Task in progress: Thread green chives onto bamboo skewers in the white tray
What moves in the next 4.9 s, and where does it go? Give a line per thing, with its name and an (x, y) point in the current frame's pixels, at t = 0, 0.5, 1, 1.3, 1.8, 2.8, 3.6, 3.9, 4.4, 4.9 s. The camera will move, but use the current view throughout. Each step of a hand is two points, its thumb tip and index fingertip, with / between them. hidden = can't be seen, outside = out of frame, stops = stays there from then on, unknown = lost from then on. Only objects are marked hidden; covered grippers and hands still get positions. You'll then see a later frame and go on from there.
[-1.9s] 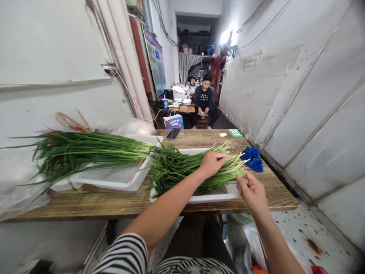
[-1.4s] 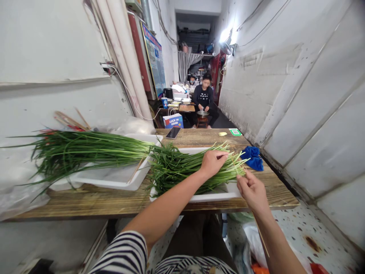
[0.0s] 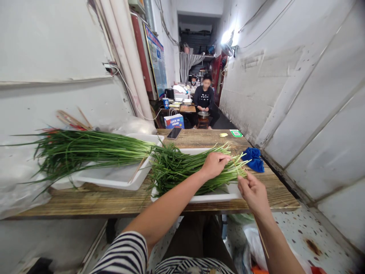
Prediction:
left hand: (230, 161)/(233, 161) (222, 163)/(221, 164) (218, 161)/(219, 165) (221, 160)/(224, 159) (227, 157)/(229, 155) (227, 157)/(229, 156) (227, 157)/(229, 155) (227, 157)/(230, 156) (229, 165)/(237, 167) (221, 161)/(220, 163)

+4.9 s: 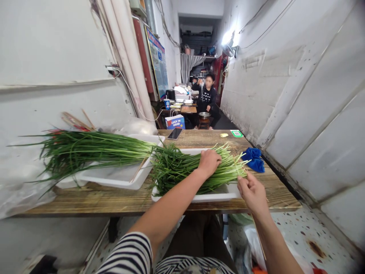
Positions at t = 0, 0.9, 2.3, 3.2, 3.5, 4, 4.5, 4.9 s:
left hand: (221, 161)/(220, 163) (229, 160)/(231, 160) (229, 156)/(230, 155) (229, 157)/(231, 155) (229, 156)/(230, 155) (229, 156)/(231, 155) (229, 157)/(231, 156) (231, 160)/(234, 161)
right hand: (238, 175)/(238, 179) (238, 175)/(235, 174) stops

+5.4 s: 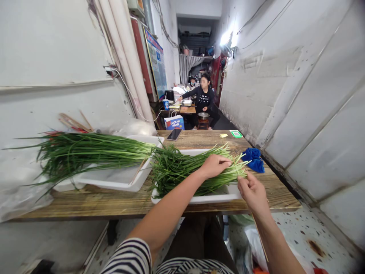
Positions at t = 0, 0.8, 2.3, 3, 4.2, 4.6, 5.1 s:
left hand: (229, 164)/(231, 164) (218, 158)/(219, 155) (220, 158)/(221, 161) (219, 161)/(219, 162) (216, 155)/(215, 158) (222, 161)/(220, 159) (220, 159)/(222, 159)

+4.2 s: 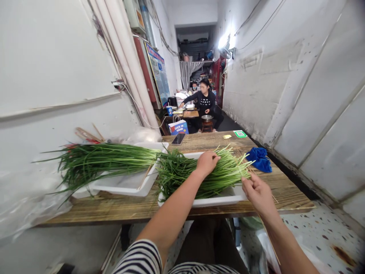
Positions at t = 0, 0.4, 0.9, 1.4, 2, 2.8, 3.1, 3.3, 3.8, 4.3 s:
left hand: (220, 157)/(218, 160) (226, 162)/(224, 160) (224, 160)/(225, 160) (228, 160)/(231, 156) (229, 158)/(234, 159) (229, 158)/(232, 165) (230, 160)/(232, 167) (234, 168)/(237, 170) (219, 158)/(220, 160) (220, 157)/(219, 161)

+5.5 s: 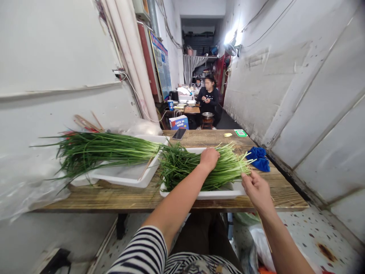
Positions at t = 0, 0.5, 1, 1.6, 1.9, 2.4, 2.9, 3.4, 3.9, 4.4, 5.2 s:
left hand: (219, 156)/(218, 159) (221, 153)/(222, 152) (227, 154)/(232, 153) (233, 156)/(235, 155) (232, 155)/(234, 154) (232, 155)/(234, 154) (232, 155)/(234, 154) (232, 156)/(235, 155) (220, 149)/(223, 149) (222, 153)/(223, 149) (227, 160)/(227, 162)

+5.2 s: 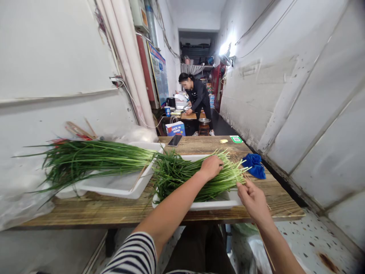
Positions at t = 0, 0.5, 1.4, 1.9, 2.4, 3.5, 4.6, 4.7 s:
left hand: (223, 167)/(223, 170) (222, 163)/(223, 161) (219, 166)/(221, 165) (221, 163)/(221, 163) (223, 163)/(224, 160) (227, 161)/(229, 167) stops

